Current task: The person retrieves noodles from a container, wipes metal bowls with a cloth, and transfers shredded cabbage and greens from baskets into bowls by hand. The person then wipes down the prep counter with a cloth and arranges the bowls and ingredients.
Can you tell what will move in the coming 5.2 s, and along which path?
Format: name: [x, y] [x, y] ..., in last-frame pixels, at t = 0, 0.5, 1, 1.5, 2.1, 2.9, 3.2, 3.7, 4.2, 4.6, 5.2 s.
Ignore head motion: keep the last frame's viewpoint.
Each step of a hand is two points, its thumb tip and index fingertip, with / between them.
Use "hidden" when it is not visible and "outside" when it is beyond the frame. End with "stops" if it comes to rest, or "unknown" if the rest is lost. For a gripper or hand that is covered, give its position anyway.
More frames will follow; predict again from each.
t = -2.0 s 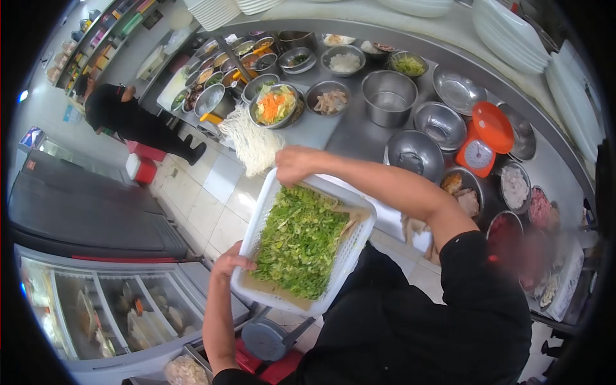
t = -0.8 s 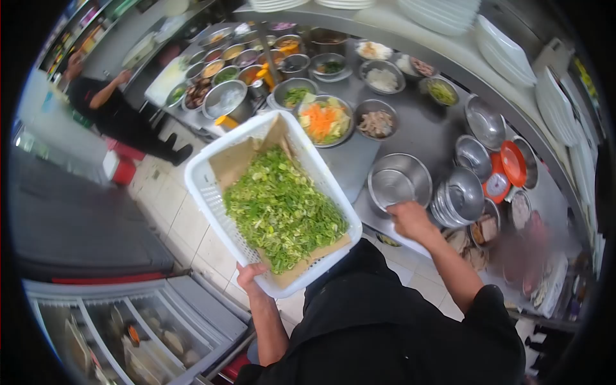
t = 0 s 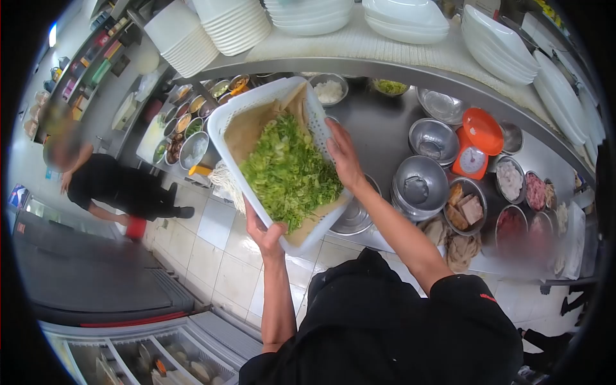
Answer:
white plastic basket: [281, 164] [281, 156] [282, 149] [294, 140] [310, 128] [316, 124] [307, 127] [324, 122] [338, 120] [328, 109] [263, 170]
brown paper liner: [274, 159] [270, 141] [280, 126] [297, 121] [318, 114] [327, 135] [318, 140] [353, 115] [378, 127] [354, 164] [277, 183]
chopped leafy greens: [289, 173] [297, 172] [303, 172] [311, 176] [311, 182] [322, 190] [329, 188] [350, 184] stops
left hand: [281, 226]/[255, 186] [290, 221]/[243, 175] [300, 219]/[248, 174] [311, 215]/[263, 166] [326, 205]/[281, 157] [334, 202]/[291, 155] [329, 202]/[280, 157] [343, 202]/[307, 151] [354, 203]/[320, 148] [352, 200]/[307, 146] [276, 230]/[262, 211]
right hand: [327, 143]/[328, 121] [325, 127]/[319, 110] [321, 116]/[317, 101] [335, 113]/[324, 99] [333, 111]/[323, 101] [314, 126]/[318, 103] [309, 151]/[317, 110] [315, 184]/[306, 151] [306, 183]/[308, 173] [307, 199]/[300, 181] [283, 157]/[260, 155]

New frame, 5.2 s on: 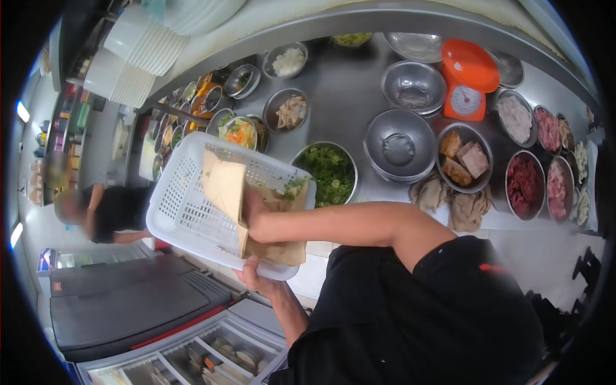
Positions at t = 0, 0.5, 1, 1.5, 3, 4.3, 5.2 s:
white plastic basket: [229, 205] [220, 245] [154, 242] [134, 199] hidden hidden hidden
brown paper liner: [248, 207] [206, 245] [151, 242] [129, 203] hidden hidden hidden
chopped leafy greens: [325, 173] [325, 173] [325, 173] [332, 178] [365, 270] hidden hidden
deep steel pot: [325, 175] [325, 175] [325, 175] [343, 181] [366, 267] hidden hidden
left hand: [251, 257]/[241, 238] [228, 291]/[225, 269] [157, 266]/[157, 253] [125, 215]/[133, 213] [298, 235]/[299, 231] [337, 243]/[334, 244] [247, 277]/[252, 275]
right hand: [249, 177]/[231, 179] [216, 255]/[210, 252] [333, 201]/[330, 188] [349, 197]/[360, 191] [350, 285]/[351, 285] [388, 285]/[388, 289] [345, 281]/[349, 281]

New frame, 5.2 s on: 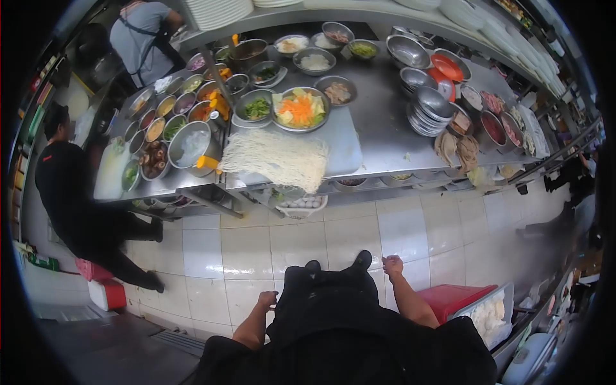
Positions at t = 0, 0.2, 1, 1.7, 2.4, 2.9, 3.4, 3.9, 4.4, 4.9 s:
beige wiping cloth: [447, 147] [447, 147] [447, 147] [428, 151] [389, 122] [374, 106] [371, 102] [362, 125] [372, 133] [390, 167]
steel pot of scraps: [193, 145] [193, 145] [193, 145] [193, 145] [193, 145] [193, 145] [158, 172] [320, 231] [370, 206] [367, 209]
left hand: [276, 294]/[279, 291] [270, 301]/[274, 297] [273, 285]/[276, 286] [319, 274]/[318, 274] [353, 243]/[350, 243] [187, 183]/[189, 184] [153, 201]/[152, 202] [301, 248]/[302, 250] [353, 220]/[354, 216] [349, 224]/[350, 220]
right hand: [382, 258]/[384, 258] [364, 249]/[367, 250] [421, 219]/[428, 219] [422, 154]/[432, 147] [391, 116]/[396, 117] [368, 99]/[375, 89] [368, 96]/[370, 86] [364, 127]/[357, 119] [374, 136]/[366, 128] [392, 166]/[382, 161]

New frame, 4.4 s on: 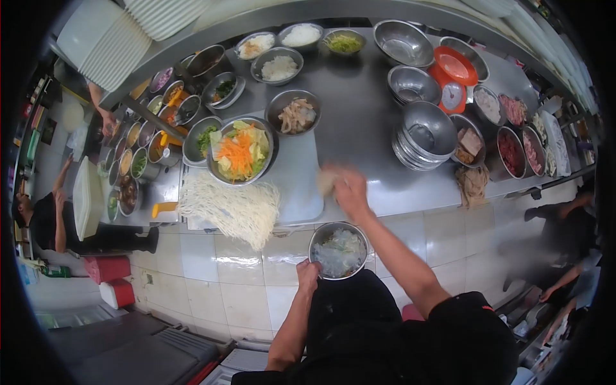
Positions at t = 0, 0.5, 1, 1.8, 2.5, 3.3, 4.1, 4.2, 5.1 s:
beige wiping cloth: [330, 181] [352, 226] [323, 245] [359, 160] [387, 171] [391, 180] stops
steel pot of scraps: [339, 251] [333, 255] [321, 251] [136, 243] [146, 198] stops
bowl of cabbage and carrots: [241, 151] [241, 151] [241, 151] [241, 151] [241, 151] [240, 151] [241, 149] [241, 149] [259, 117]
bowl of raw meat and shrimp: [294, 114] [294, 114] [294, 114] [294, 114] [294, 114] [294, 114] [295, 113] [295, 113] [331, 95]
empty steel bowl: hidden hidden hidden hidden hidden [340, 96] [434, 84] [448, 102] [429, 126]
left hand: [319, 264]/[321, 259] [313, 268]/[315, 263] [307, 266]/[307, 264] [143, 265]/[140, 262] [168, 250]/[172, 248] [230, 175]/[241, 172] [231, 174]/[238, 167] [230, 175]/[238, 167] [246, 142]/[252, 133]
right hand: [337, 180]/[326, 169] [360, 218]/[347, 211] [336, 239]/[328, 229] [352, 173]/[359, 150] [379, 186]/[385, 167] [319, 113]/[316, 128] [422, 99]/[409, 96] [436, 111]/[422, 106] [341, 108]/[338, 115]

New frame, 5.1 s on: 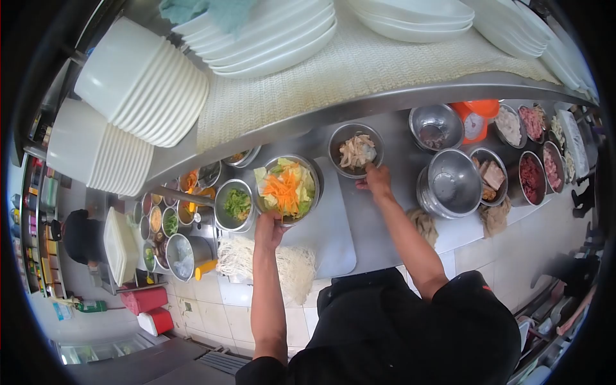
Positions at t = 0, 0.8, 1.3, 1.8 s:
bowl of cabbage and carrots: [287, 189] [285, 176] stops
bowl of raw meat and shrimp: [355, 150] [355, 131] stops
bundle of white noodles: [267, 267] [267, 267] [253, 280] [369, 226]
left hand: [278, 212]/[282, 198] [244, 274]/[238, 272] [271, 302]/[265, 297] [353, 257]/[352, 245]
right hand: [366, 161]/[363, 165] [301, 242]/[303, 231] [295, 276]/[292, 268] [405, 255]/[404, 247]

